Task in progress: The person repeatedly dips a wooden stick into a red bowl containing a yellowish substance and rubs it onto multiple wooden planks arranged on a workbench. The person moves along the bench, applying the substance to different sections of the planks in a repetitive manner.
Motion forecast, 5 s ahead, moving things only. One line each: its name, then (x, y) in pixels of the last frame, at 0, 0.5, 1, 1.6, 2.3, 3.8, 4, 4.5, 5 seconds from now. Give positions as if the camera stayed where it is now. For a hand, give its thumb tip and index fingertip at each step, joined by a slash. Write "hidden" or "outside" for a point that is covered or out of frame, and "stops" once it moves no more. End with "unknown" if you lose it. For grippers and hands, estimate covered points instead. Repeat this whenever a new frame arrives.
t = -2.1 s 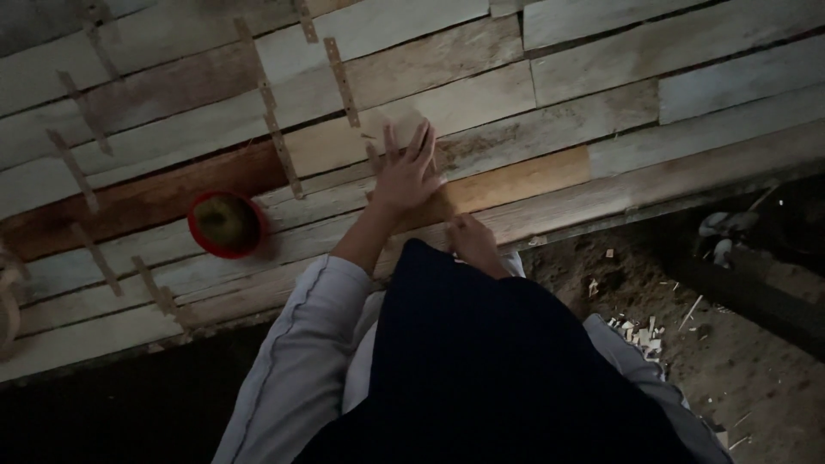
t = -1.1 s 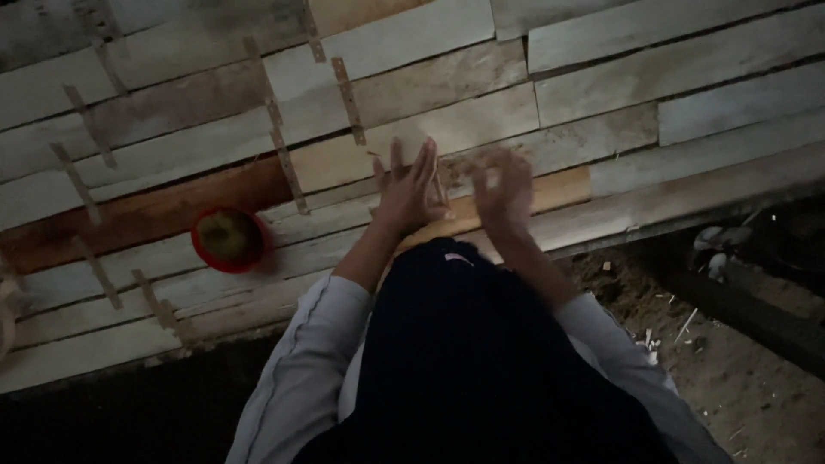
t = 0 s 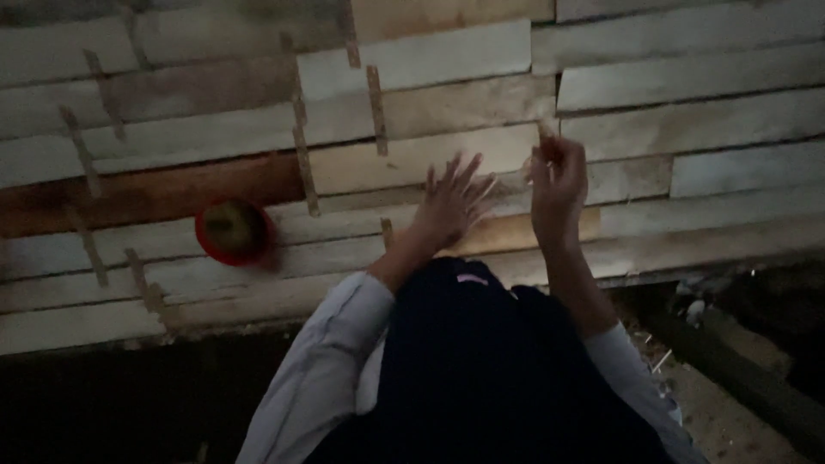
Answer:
red bowl with yellowish sponge: (233, 229) (240, 223) (439, 180) (453, 176) stops
brown perforated tape strip: (541, 148) (436, 190) (411, 250) (473, 193) (442, 191) (458, 192) (448, 190) (422, 208) (569, 91)
left hand: (482, 215)/(496, 176) (233, 254)/(219, 254) (407, 191)/(399, 184) (466, 174)/(459, 167) (400, 184)/(413, 192) (417, 194)/(421, 190) (384, 196)/(397, 195) (404, 202)/(406, 197) (571, 4)/outside
right hand: (539, 152)/(548, 143) (433, 198)/(433, 171) (402, 238)/(399, 218) (490, 215)/(483, 190) (409, 215)/(425, 178) (433, 227)/(444, 191) (432, 215)/(448, 182) (433, 218)/(453, 171) (564, 119)/(549, 122)

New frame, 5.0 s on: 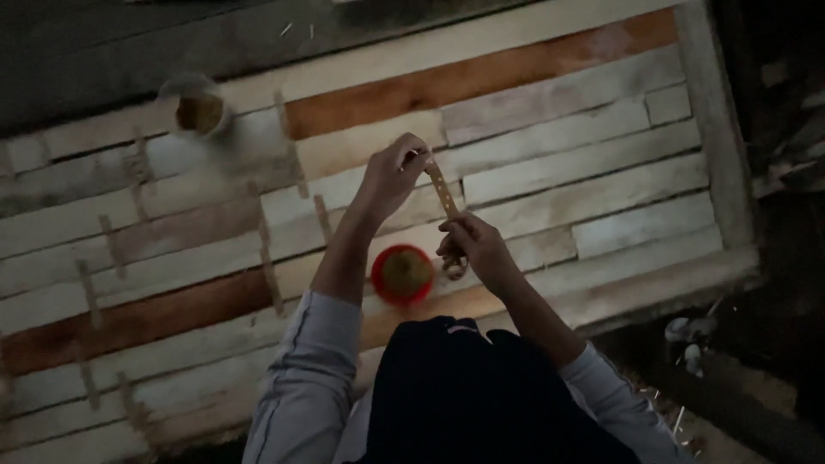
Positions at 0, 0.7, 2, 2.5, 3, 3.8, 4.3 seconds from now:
brown perforated tape strip: (446, 204) (453, 147) (447, 175) (446, 182) (441, 163) (441, 163) (454, 140)
left hand: (423, 155)/(427, 148) (436, 62)/(436, 72) (451, 137)/(443, 96) (456, 153)/(444, 96) (452, 157)/(439, 93) (454, 157)/(434, 89) (469, 129)/(469, 112)
right hand: (445, 224)/(440, 226) (452, 156)/(442, 171) (443, 152)/(440, 168) (449, 156)/(440, 169) (466, 115)/(476, 107) (440, 117)/(470, 76) (461, 149)/(457, 128)

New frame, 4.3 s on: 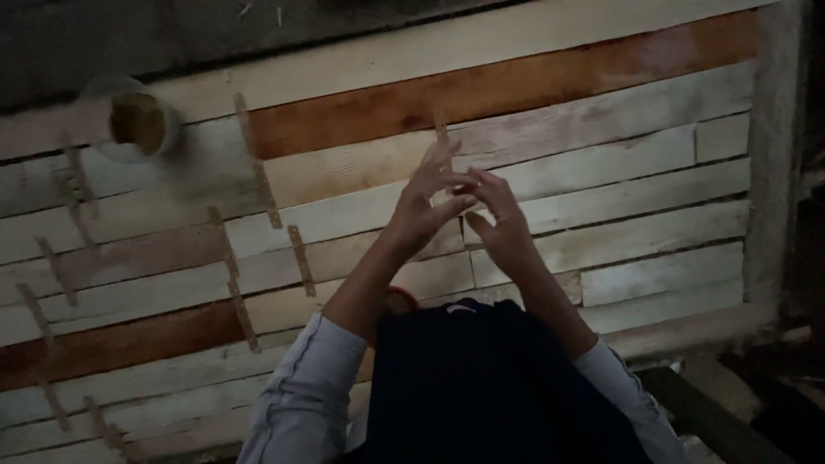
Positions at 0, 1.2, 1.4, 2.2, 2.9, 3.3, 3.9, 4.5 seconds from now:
brown perforated tape strip: (456, 193) (434, 228) (425, 219) (431, 208) stops
left hand: (476, 198)/(478, 177) (405, 210)/(403, 209) (418, 214)/(415, 208) (421, 177)/(420, 171) (421, 166)/(420, 164) (423, 161)/(422, 161) (435, 182)/(431, 176) (442, 213)/(431, 167)
right hand: (465, 211)/(462, 186) (448, 276)/(454, 250) (465, 262)/(472, 227) (437, 225)/(436, 235) (438, 218)/(434, 231) (434, 215)/(430, 233) (434, 215)/(432, 233) (437, 226)/(435, 244)

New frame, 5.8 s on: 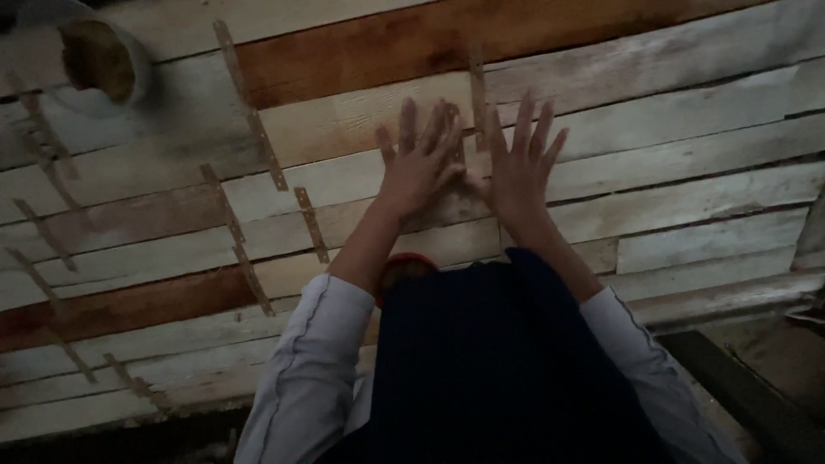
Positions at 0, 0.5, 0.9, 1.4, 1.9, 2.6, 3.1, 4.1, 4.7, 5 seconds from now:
left hand: (466, 171)/(459, 118) (420, 161)/(418, 127) (408, 163)/(394, 131) (412, 166)/(394, 131) (406, 169)/(391, 135) (340, 293)/(325, 284) (248, 410)/(238, 399) outside outside outside
right hand: (446, 176)/(490, 106) (459, 170)/(474, 127) (390, 121)/(396, 64) (431, 65)/(450, 9) (427, 138)/(428, 101) (466, 310)/(471, 297) (307, 390)/(307, 383) (34, 447)/(18, 441) outside outside

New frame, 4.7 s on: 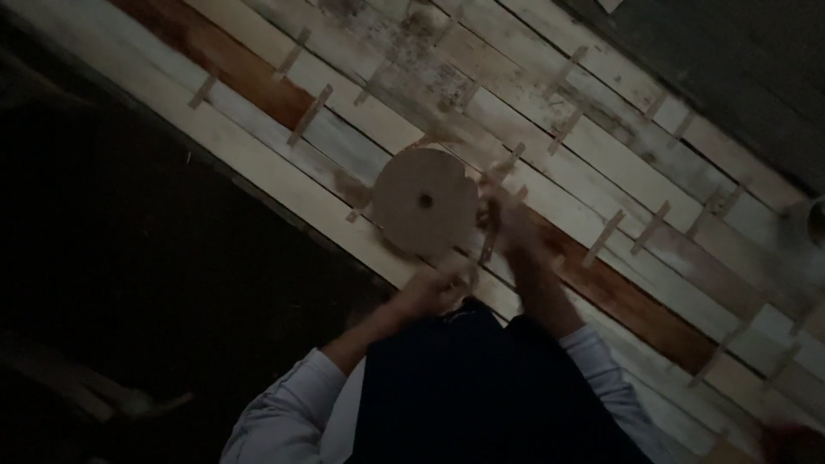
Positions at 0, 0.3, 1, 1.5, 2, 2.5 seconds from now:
long curling length of paper tape: (487, 193) (469, 177) (518, 225) (558, 254) (578, 261) (599, 269)
left hand: (471, 285)/(469, 279) (399, 193)/(383, 158) (457, 207)/(463, 190) (445, 237)/(465, 213) (488, 255)/(501, 243) (525, 252)/(516, 252)
right hand: (484, 203)/(487, 204) (479, 206)/(481, 189) (536, 228)/(572, 199) (605, 267)/(666, 249) (638, 257)/(654, 252) (537, 247)/(567, 208)

